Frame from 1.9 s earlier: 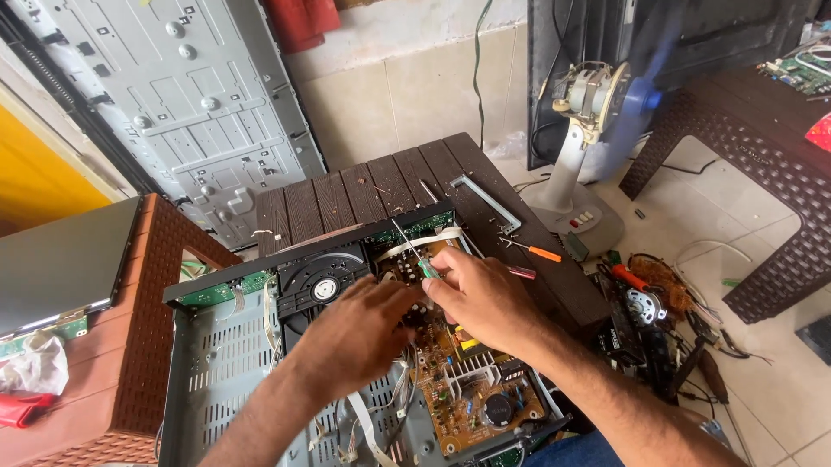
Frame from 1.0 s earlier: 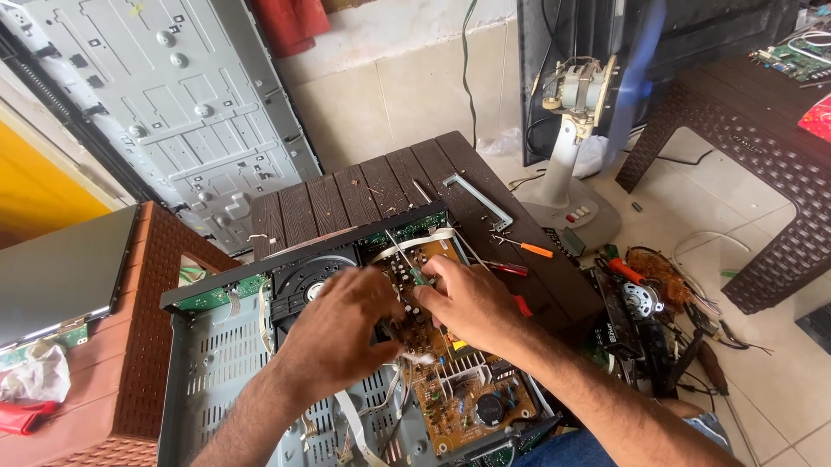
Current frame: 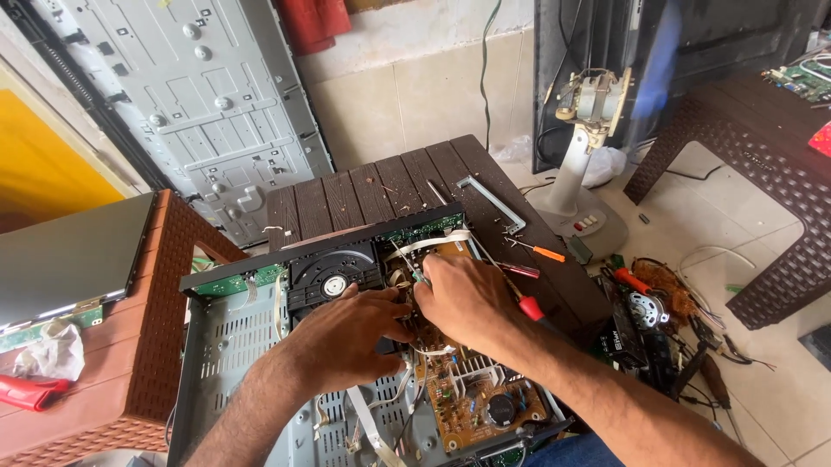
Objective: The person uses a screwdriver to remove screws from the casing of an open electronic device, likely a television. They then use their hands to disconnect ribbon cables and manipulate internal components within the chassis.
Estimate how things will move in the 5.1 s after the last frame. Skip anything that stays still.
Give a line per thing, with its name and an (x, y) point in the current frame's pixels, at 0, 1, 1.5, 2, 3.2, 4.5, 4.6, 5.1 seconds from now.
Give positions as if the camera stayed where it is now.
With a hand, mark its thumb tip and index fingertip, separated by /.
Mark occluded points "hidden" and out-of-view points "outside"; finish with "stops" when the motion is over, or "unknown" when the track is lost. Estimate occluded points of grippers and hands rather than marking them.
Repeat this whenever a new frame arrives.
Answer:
green-handled screwdriver: (414, 271) (398, 270) (399, 270) (389, 270) (384, 286) (402, 268) (402, 268) (393, 276)
left hand: (405, 365)/(417, 340) (400, 365)/(413, 340) (400, 366)/(413, 339) (396, 353)/(408, 340) (375, 219)/(372, 234) (379, 249)/(375, 237) stops
right hand: (424, 284)/(430, 293) (408, 288)/(421, 300) (408, 289)/(419, 300) (392, 286)/(401, 294) (374, 285)/(386, 291) (404, 291)/(409, 292) (402, 290)/(406, 294) (396, 286)/(396, 295)

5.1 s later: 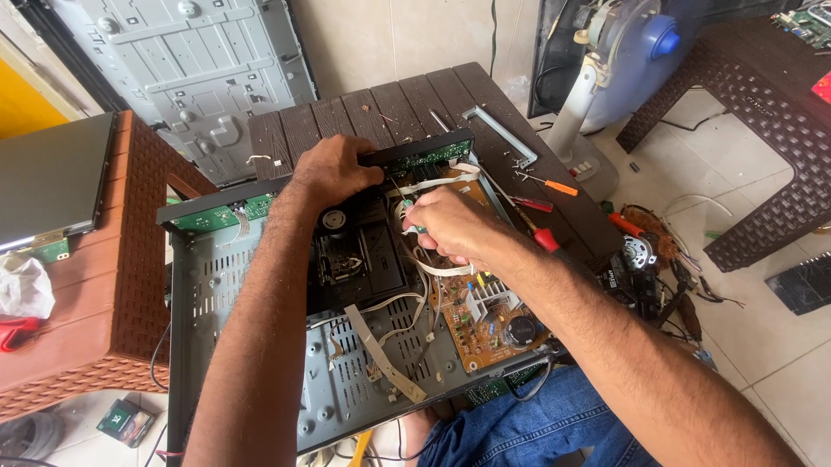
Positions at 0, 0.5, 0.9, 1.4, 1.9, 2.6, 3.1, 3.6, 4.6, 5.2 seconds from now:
right hand: (411, 214)/(408, 226) (406, 212)/(403, 223) (397, 214)/(404, 218) (407, 220)/(412, 238) (400, 219)/(411, 230) (405, 214)/(414, 224) (401, 202)/(399, 210) (404, 206)/(405, 205) (405, 197)/(408, 208) (401, 198)/(407, 210)

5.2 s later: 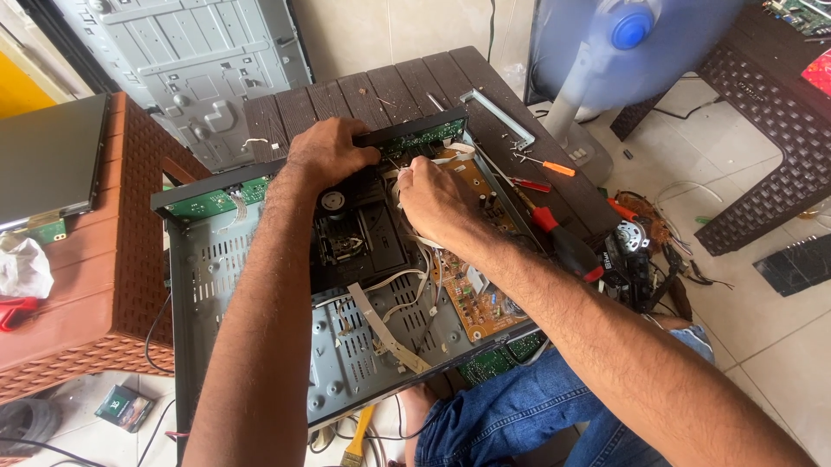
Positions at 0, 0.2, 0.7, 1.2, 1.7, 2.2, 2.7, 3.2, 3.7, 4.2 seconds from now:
green-handled screwdriver: (400, 170) (399, 169) (402, 188) (400, 182) (398, 175) (409, 188) (401, 176) (395, 175) stops
left hand: (381, 156)/(374, 143) (382, 157)/(374, 143) (379, 157)/(374, 143) (378, 158)/(373, 141) (384, 172)/(396, 166) (390, 163)/(401, 162) (368, 157)/(379, 123) (360, 153)/(370, 120) (358, 153)/(372, 121) (361, 132)/(370, 125)
right hand: (403, 176)/(408, 190) (402, 177)/(406, 188) (393, 188)/(397, 192) (404, 191)/(407, 189) (399, 190)/(413, 182) (408, 188)/(413, 211) (406, 195)/(414, 214) (398, 189)/(409, 206) stops

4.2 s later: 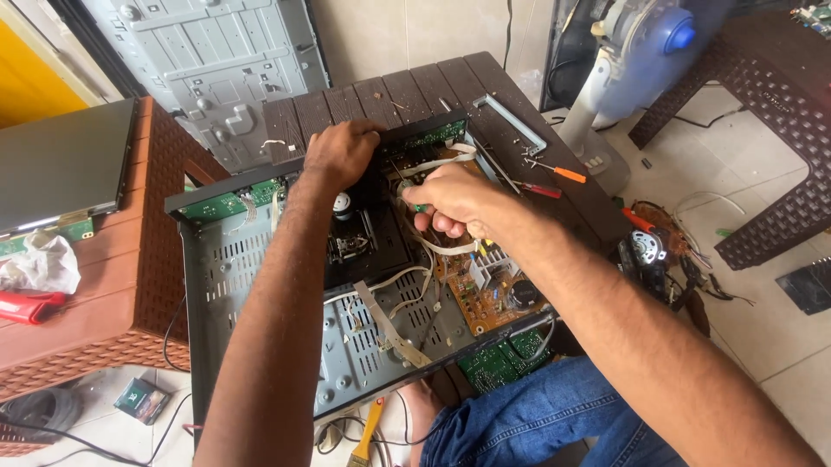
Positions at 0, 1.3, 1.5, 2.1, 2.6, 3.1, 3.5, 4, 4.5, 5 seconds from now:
right hand: (407, 196)/(416, 208) (421, 195)/(423, 195) (416, 196)/(417, 194) (413, 194)/(415, 190) (413, 195)/(415, 190) (413, 195)/(414, 189) (407, 195)/(410, 192) (412, 192)/(411, 195) (408, 193)/(412, 192) (419, 201)/(423, 202)

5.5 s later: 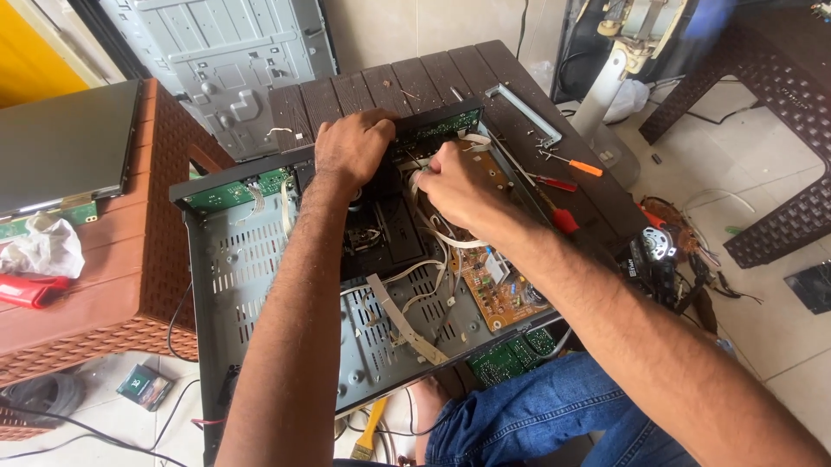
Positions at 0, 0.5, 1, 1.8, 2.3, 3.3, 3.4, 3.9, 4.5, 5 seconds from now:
green-handled screwdriver: (423, 166) (425, 159) (430, 169) (437, 183) (429, 173) (428, 173) (429, 174) (421, 173) stops
left hand: (389, 126)/(400, 123) (391, 127)/(400, 126) (390, 134)/(401, 120) (384, 137)/(398, 118) stops
right hand: (419, 183)/(430, 179) (438, 164)/(427, 159) (427, 170)/(415, 163) (445, 200)/(445, 191) (442, 192)/(442, 191) (441, 191)/(440, 193) (442, 191)/(440, 193) (422, 180)/(425, 187) stops

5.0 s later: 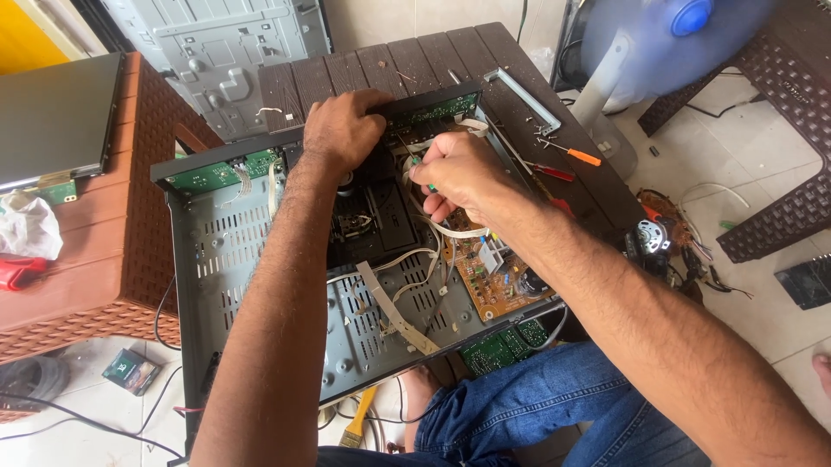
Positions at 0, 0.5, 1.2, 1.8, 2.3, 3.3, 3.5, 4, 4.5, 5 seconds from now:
green-handled screwdriver: (415, 161) (413, 146) (417, 163) (412, 158) (412, 159) (413, 155) (414, 151) (410, 141) (433, 133) (458, 84)
left hand: (375, 122)/(392, 98) (384, 125)/(402, 88) (405, 152)/(413, 141) (403, 153)/(411, 138) (404, 151)/(407, 138) (399, 147)/(403, 134) (400, 145)/(403, 134) (399, 145)/(402, 132) (390, 133)/(403, 107) (373, 119)/(383, 94)
right hand: (414, 166)/(420, 170) (429, 182)/(426, 159) (424, 162)/(424, 180) (418, 174)/(434, 179) (422, 178)/(433, 180) (419, 176)/(428, 175) (418, 162)/(429, 171) (420, 158)/(425, 158) (451, 149)/(447, 139) (448, 132)/(440, 117)

